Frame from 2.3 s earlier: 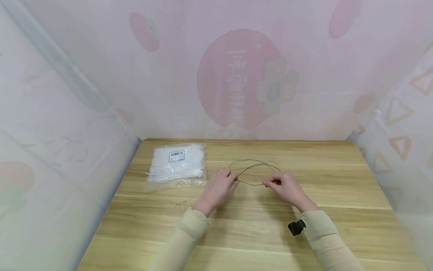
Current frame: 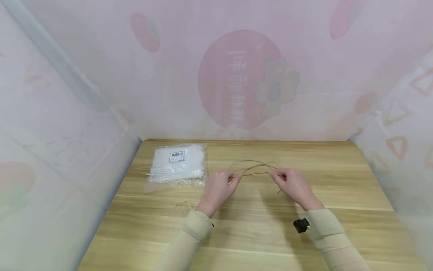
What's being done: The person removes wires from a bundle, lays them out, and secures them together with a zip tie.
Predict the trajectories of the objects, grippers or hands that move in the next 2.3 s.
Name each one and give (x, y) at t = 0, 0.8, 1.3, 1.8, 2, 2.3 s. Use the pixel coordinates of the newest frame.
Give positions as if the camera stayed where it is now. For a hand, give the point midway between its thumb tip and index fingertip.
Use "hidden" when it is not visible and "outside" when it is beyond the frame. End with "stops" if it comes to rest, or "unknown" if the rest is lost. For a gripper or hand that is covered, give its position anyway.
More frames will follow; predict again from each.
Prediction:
right hand: (271, 178) (279, 178) (280, 179) (278, 178) (282, 177) unknown

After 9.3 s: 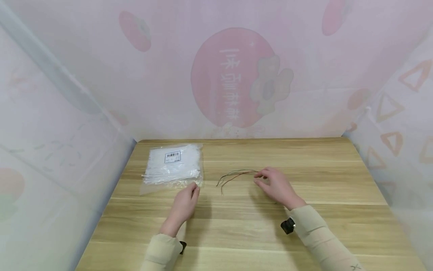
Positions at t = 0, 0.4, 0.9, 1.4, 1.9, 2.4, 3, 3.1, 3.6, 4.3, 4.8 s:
yellow wire: (200, 188) (214, 185) (230, 181) (234, 180) (239, 175) (240, 174) (242, 175) (245, 174) (247, 172) stops
left hand: (192, 191) (208, 184) (225, 182) (220, 184) (213, 182) (212, 181) (215, 182) (215, 182) (216, 176) (210, 173) (212, 174)
right hand: (248, 179) (241, 180) (227, 178) (234, 185) (246, 178) (252, 176) (261, 177) (264, 175) (266, 173) (278, 168) (277, 170)

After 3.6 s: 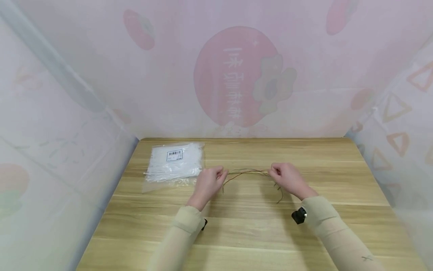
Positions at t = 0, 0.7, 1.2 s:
right hand: (268, 173) (280, 168) (278, 169)

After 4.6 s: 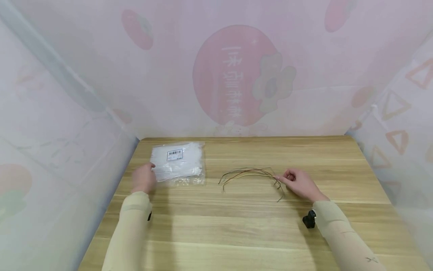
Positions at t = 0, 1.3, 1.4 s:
left hand: (148, 169) (153, 163) (155, 158)

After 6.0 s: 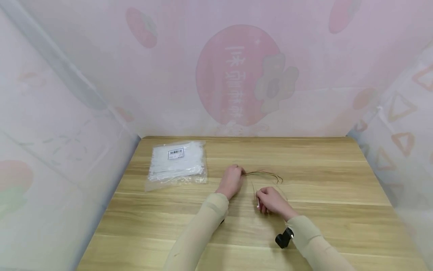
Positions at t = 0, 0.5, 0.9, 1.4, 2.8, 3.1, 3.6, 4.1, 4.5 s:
yellow wire: (257, 173) (262, 179) (262, 175) (262, 176) (275, 180) (276, 180) (276, 180) (279, 183) (281, 183)
brown wire: (257, 172) (262, 177) (262, 174) (263, 173) (280, 181) (280, 182) (280, 182) (282, 183) (283, 185)
red wire: (257, 172) (262, 178) (262, 174) (262, 176) (278, 181) (279, 181) (279, 181) (281, 183) (282, 184)
white zip tie: (256, 193) (252, 190) (251, 186) (249, 186) (255, 172) (255, 172) (255, 172) (257, 172) (258, 174)
left hand: (237, 174) (243, 175) (244, 170) (243, 167) (248, 168) (249, 169) (249, 170) (252, 168) (253, 170)
right hand: (251, 198) (246, 190) (245, 189) (246, 187) (249, 175) (250, 175) (249, 176) (252, 177) (253, 173)

